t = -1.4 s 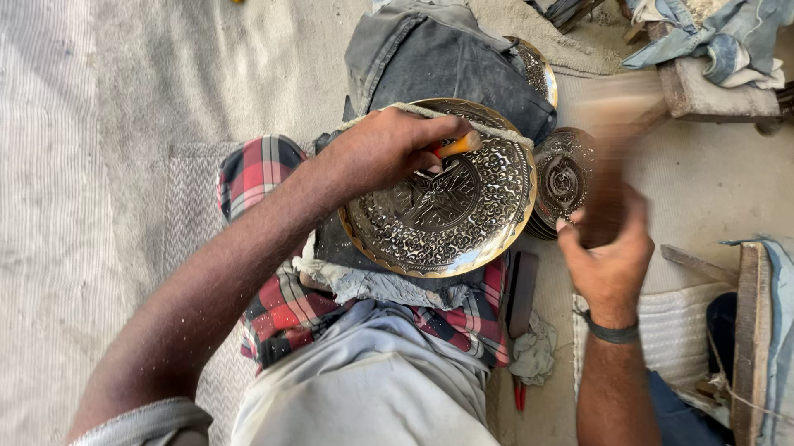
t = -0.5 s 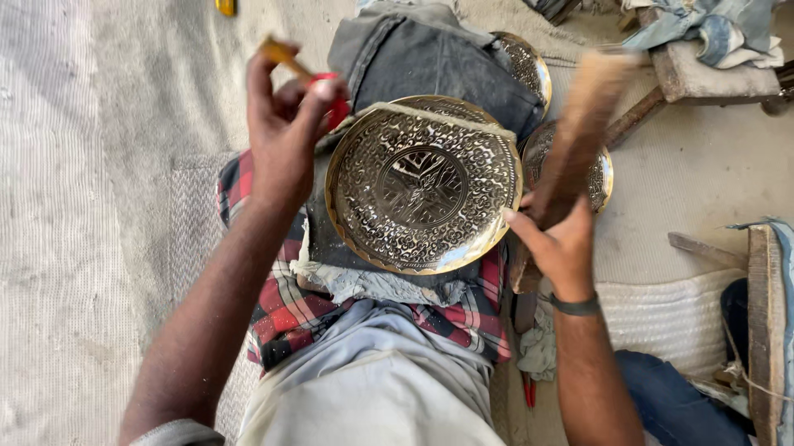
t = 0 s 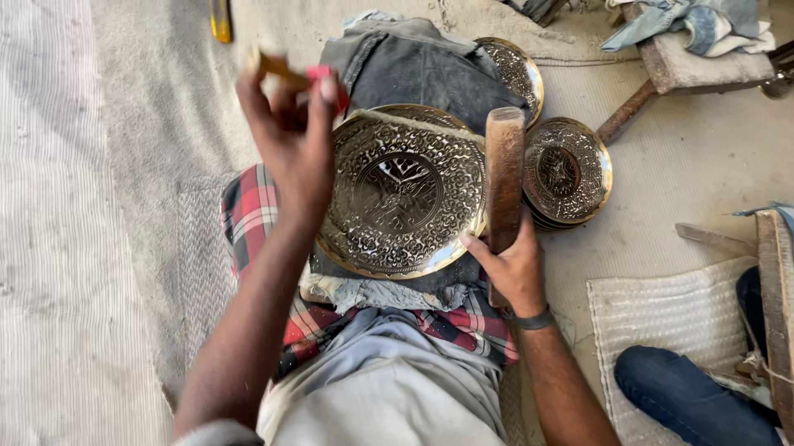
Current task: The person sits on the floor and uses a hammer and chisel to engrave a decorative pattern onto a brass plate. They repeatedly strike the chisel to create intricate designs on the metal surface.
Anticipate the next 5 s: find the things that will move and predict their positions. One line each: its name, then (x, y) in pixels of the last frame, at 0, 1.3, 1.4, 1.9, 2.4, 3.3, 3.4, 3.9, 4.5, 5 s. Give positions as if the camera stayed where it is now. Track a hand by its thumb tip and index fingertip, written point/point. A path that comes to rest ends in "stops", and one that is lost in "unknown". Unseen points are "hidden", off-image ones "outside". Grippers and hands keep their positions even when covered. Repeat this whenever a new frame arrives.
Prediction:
wooden mallet stick: (504, 198) (520, 94) (538, 128) (528, 171) (565, 167) (553, 125) (550, 134) (614, 104) (554, 125) (552, 145)
orange and red chisel: (301, 81) (371, 129) (374, 128) (418, 140) (423, 149) (410, 132) stops
left hand: (325, 85)/(272, 64) (386, 148)/(363, 107) (387, 148)/(367, 104) (416, 159)/(429, 117) (417, 161)/(435, 124) (412, 159)/(412, 109) stops
right hand: (469, 240)/(500, 208) (531, 142)/(540, 57) (553, 152)/(530, 84) (542, 223)/(564, 161) (550, 201)/(590, 148) (572, 176)/(585, 98) (559, 174)/(575, 111) (553, 165)/(578, 118) (554, 179)/(573, 115) (562, 193)/(580, 123)

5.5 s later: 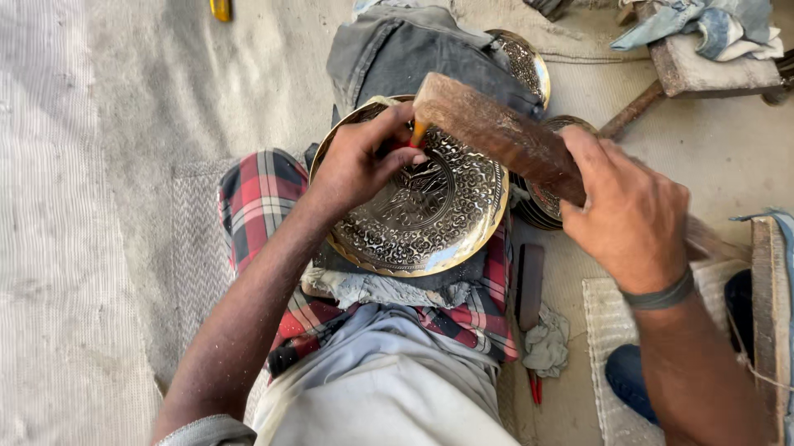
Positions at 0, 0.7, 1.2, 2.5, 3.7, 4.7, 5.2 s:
wooden mallet stick: (558, 167) (554, 161) (561, 220) (547, 196) (578, 178) (572, 176) (565, 172)
orange and red chisel: (417, 135) (413, 138) (447, 139) (473, 152) (450, 135) stops
left hand: (417, 156)/(414, 106) (420, 161)/(416, 110) (452, 154)/(463, 106) (461, 158)/(496, 133) (449, 160)/(464, 110) stops
right hand: (568, 189)/(574, 128) (565, 194)/(579, 127) (494, 250)/(539, 218) (544, 232)/(571, 195) (569, 225)/(603, 180) (584, 210)/(604, 152) (574, 200)/(591, 146)

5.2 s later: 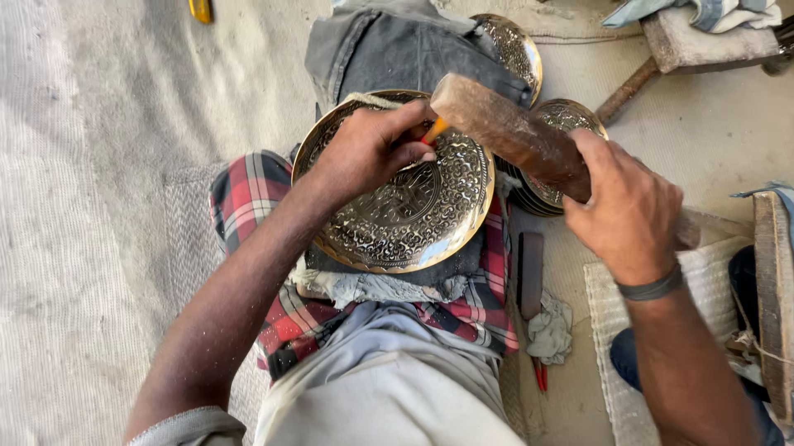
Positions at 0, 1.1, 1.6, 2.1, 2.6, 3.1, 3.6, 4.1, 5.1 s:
wooden mallet stick: (556, 159) (632, 113) (534, 173) (518, 145) (546, 189) (521, 117) (531, 106) (525, 116) (536, 118)
orange and red chisel: (432, 134) (425, 129) (425, 141) (257, 61) (372, 132) (373, 127) (374, 122) (377, 134) (373, 122)
left hand: (432, 153)/(440, 102) (427, 159)/(435, 110) (425, 162)/(431, 128) (273, 67)/(228, 35) (387, 147)/(353, 117) (389, 140)/(354, 111) (391, 135)/(362, 107) (393, 136)/(364, 105) (396, 133)/(361, 98)
right hand: (567, 187)/(580, 129) (571, 168)/(607, 131) (556, 210)/(573, 154) (476, 197)/(505, 167) (485, 221)/(519, 196) (528, 139)/(541, 75) (543, 128)/(528, 57) (557, 133)/(535, 73) (566, 152)/(551, 79)

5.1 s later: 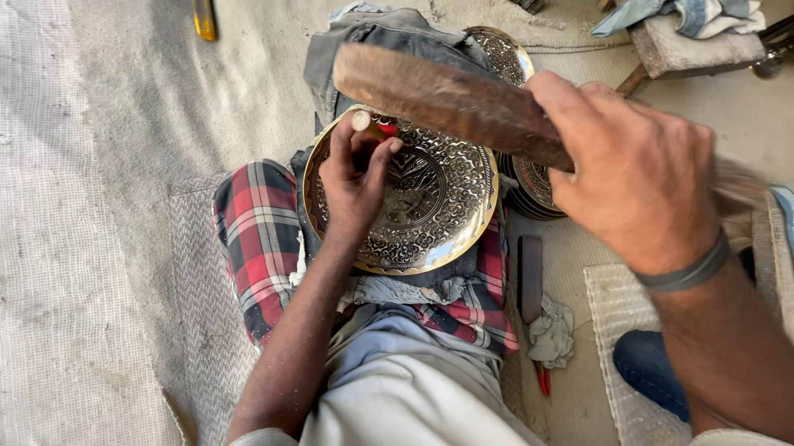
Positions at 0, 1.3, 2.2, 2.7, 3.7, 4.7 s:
wooden mallet stick: (533, 126) (566, 114) (551, 143) (538, 159) (556, 167) (546, 232)
orange and red chisel: (376, 129) (404, 131) (405, 126) (424, 136) (429, 137) (458, 153)
left hand: (398, 140)/(365, 106) (409, 151)/(404, 101) (410, 148)/(405, 95) (427, 156)/(438, 108) (426, 155)/(442, 112) (452, 173)/(475, 131)
right hand: (563, 159)/(548, 89) (556, 173)/(585, 98) (569, 186)/(577, 119) (554, 197)/(571, 153) (546, 207)/(583, 157) (518, 258)/(568, 220)

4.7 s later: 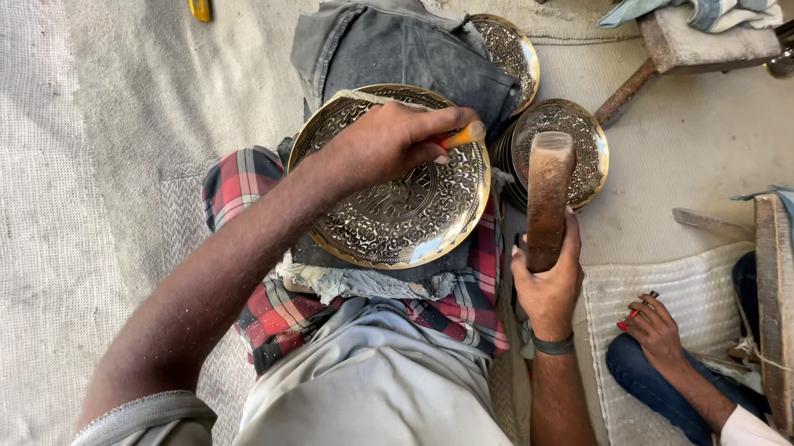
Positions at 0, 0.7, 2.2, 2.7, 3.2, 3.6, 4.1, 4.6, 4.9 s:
wooden mallet stick: (546, 223) (509, 198) (615, 151) (553, 195) (581, 162) (569, 167) (561, 185) (548, 188) (568, 184)
orange and red chisel: (454, 140) (372, 140) (437, 155) stops
large engraved brass plate: (390, 177) (395, 187) (414, 180) stops
left hand: (448, 161)/(472, 117) (378, 156)/(366, 115) (435, 180)/(450, 138) (437, 180)/(452, 134) (436, 179)/(452, 137) (437, 178)/(453, 135) (432, 176)/(450, 134) (433, 168)/(445, 123) (435, 177)/(451, 131)
right hand: (516, 250)/(569, 211) (465, 240)/(501, 206) (560, 202)/(600, 165) (567, 234)/(580, 177) (558, 221)/(594, 166) (562, 225)/(597, 169) (560, 232)/(593, 175) (554, 232)/(582, 186) (543, 231)/(575, 189)

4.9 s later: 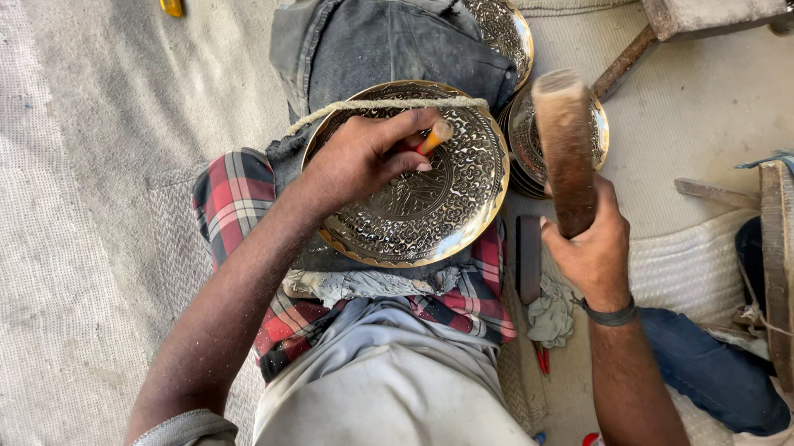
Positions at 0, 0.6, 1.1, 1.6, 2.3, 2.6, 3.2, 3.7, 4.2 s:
wooden mallet stick: (568, 167) (556, 145) (547, 160) (550, 157) (551, 159) (632, 128) (550, 170) (545, 184) (555, 188)
orange and red chisel: (428, 144) (431, 144) (430, 143) (432, 143) (433, 141) (433, 140) (435, 142) (433, 136) (402, 128)
left hand: (430, 167)/(443, 118) (431, 164)/(440, 120) (432, 167)/(443, 117) (433, 167)/(444, 116) (433, 165)/(447, 115) (434, 166)/(449, 116) (432, 164)/(449, 117) (429, 156)/(439, 109) (414, 145)/(394, 104)
right hand: (544, 217)/(576, 172) (553, 182)/(577, 121) (566, 203)/(581, 145) (564, 203)/(581, 147) (562, 195)/(591, 141) (556, 193)/(588, 155) (569, 204)/(587, 158) (552, 223)/(576, 176) (498, 235)/(538, 193)

